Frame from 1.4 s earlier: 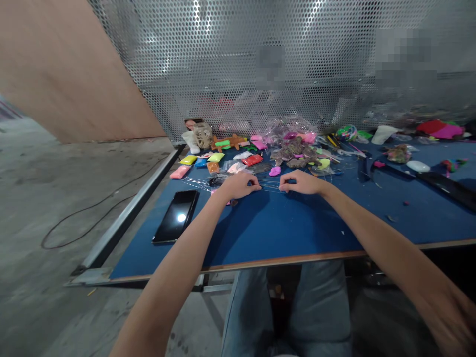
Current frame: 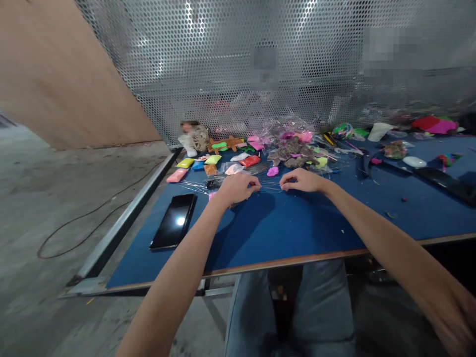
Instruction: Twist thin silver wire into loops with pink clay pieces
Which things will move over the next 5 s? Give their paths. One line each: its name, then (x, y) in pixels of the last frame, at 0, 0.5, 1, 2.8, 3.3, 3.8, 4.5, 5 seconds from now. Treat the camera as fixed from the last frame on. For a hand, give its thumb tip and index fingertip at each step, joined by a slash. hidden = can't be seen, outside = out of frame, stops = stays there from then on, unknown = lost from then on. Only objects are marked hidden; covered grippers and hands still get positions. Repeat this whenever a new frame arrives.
thin flexible silver wire: (271, 187) (271, 188) (269, 189) hidden (284, 198) stops
left hand: (258, 187)/(258, 188) (257, 186)/(257, 188) (253, 179)/(251, 181) (249, 166)/(249, 166) (272, 187)/(270, 187) (268, 201)/(267, 201) (270, 187)/(269, 188) (270, 186)/(271, 187)

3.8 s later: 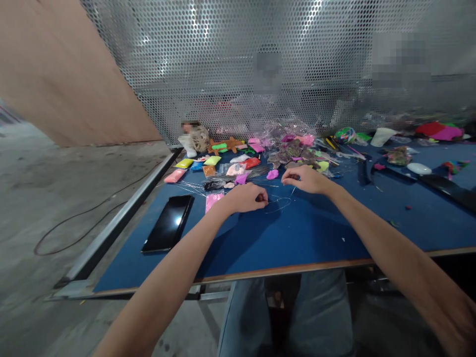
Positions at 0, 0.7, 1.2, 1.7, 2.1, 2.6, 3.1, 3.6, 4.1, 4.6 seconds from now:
left hand: (267, 205)/(266, 205) (269, 191)/(268, 192) (269, 190)/(270, 191) (270, 192)/(272, 194) (267, 195)/(270, 199) (267, 197)/(270, 200) (267, 198)/(269, 200) (267, 198)/(269, 200) (267, 198)/(270, 200) (267, 195)/(269, 196)

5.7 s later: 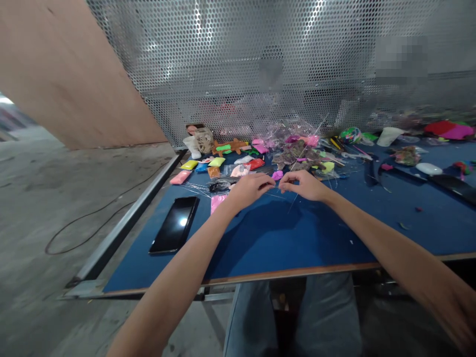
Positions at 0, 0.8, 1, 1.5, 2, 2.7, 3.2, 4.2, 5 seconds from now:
right hand: (281, 186)/(280, 190) (278, 190)/(278, 193) (278, 192)/(277, 193) (279, 188)/(280, 192) (279, 188)/(280, 192) (276, 185)/(274, 187) (277, 180)/(275, 180) (280, 176)/(279, 178) (278, 180)/(278, 184)

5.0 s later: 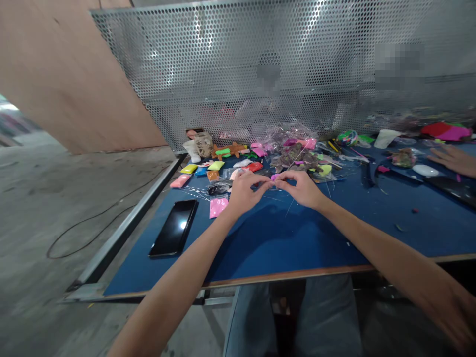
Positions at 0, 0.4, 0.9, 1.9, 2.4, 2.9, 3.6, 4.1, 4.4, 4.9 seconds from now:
straight stiff silver wire: (295, 159) (293, 161) (293, 161) (294, 160) (294, 163) (292, 164) (293, 167) (303, 169) (337, 199) (315, 205)
left hand: (273, 183)/(271, 186) (274, 183)/(274, 190) (267, 182)/(272, 179) (274, 181)/(274, 184) (271, 185)/(274, 183) (269, 183)/(274, 183) (273, 177)/(274, 176) (266, 168)/(271, 182) (274, 175)/(279, 183) (274, 176)/(279, 178)
right hand: (275, 183)/(275, 187) (277, 184)/(275, 185) (274, 180)/(274, 184) (278, 179)/(276, 181) (277, 180)/(279, 186) (275, 180)/(276, 184) (277, 177)/(277, 181) (281, 173)/(280, 174) (278, 182)/(275, 183) (277, 181)/(276, 183)

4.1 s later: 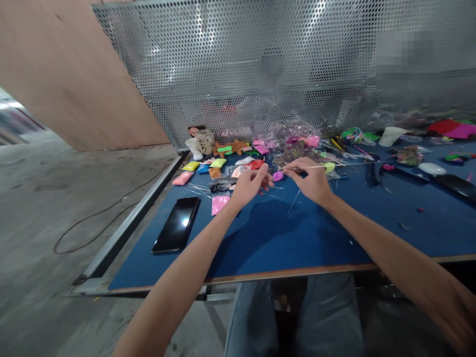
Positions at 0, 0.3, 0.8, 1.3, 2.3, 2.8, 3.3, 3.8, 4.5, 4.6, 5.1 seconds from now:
thin flexible silver wire: (295, 198) (294, 200) (294, 201) (295, 199) (295, 199) (300, 190) (302, 186) (304, 185) (300, 190) (299, 191) (300, 202)
straight stiff silver wire: (306, 167) (341, 196) (318, 203) (283, 212) (269, 206) (270, 213) (262, 210) (271, 203) (273, 170) (273, 171) (271, 177)
left hand: (268, 165)/(274, 179) (277, 172)/(281, 180) (277, 173)/(282, 175) (263, 167)/(267, 168) (268, 171)/(264, 159) (281, 185)/(280, 187) (278, 185)/(276, 189) (281, 193)/(282, 196) (269, 173)/(269, 173) (270, 175)/(269, 174) (272, 177)/(268, 179)
right hand: (284, 171)/(283, 172) (281, 179)/(278, 180) (280, 178)/(278, 180) (283, 175)/(278, 170) (286, 173)/(283, 156) (298, 162)/(292, 165) (306, 158)/(301, 161) (315, 150)/(309, 148) (296, 179)/(292, 179) (300, 182)/(295, 182) (304, 189)/(305, 189)

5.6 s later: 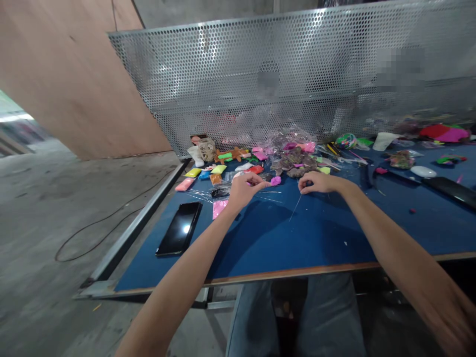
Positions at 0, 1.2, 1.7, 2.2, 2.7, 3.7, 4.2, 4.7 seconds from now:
thin flexible silver wire: (296, 205) (294, 201) (295, 200) (282, 199) (290, 195) (294, 198) stops
straight stiff silver wire: (269, 182) (265, 179) (269, 183) (269, 177) (254, 166) (248, 166) stops
left hand: (271, 183)/(264, 187) (264, 179)/(265, 183) (271, 183)/(267, 187) (269, 176)/(266, 179) (253, 165)/(254, 165) (246, 163)/(248, 163) stops
right hand: (300, 194)/(302, 192) (300, 192)/(302, 192) (290, 187)/(289, 188) (269, 189)/(269, 190) (279, 177)/(280, 180) (287, 170)/(285, 171) (293, 168)/(290, 171) (290, 170)/(287, 174)

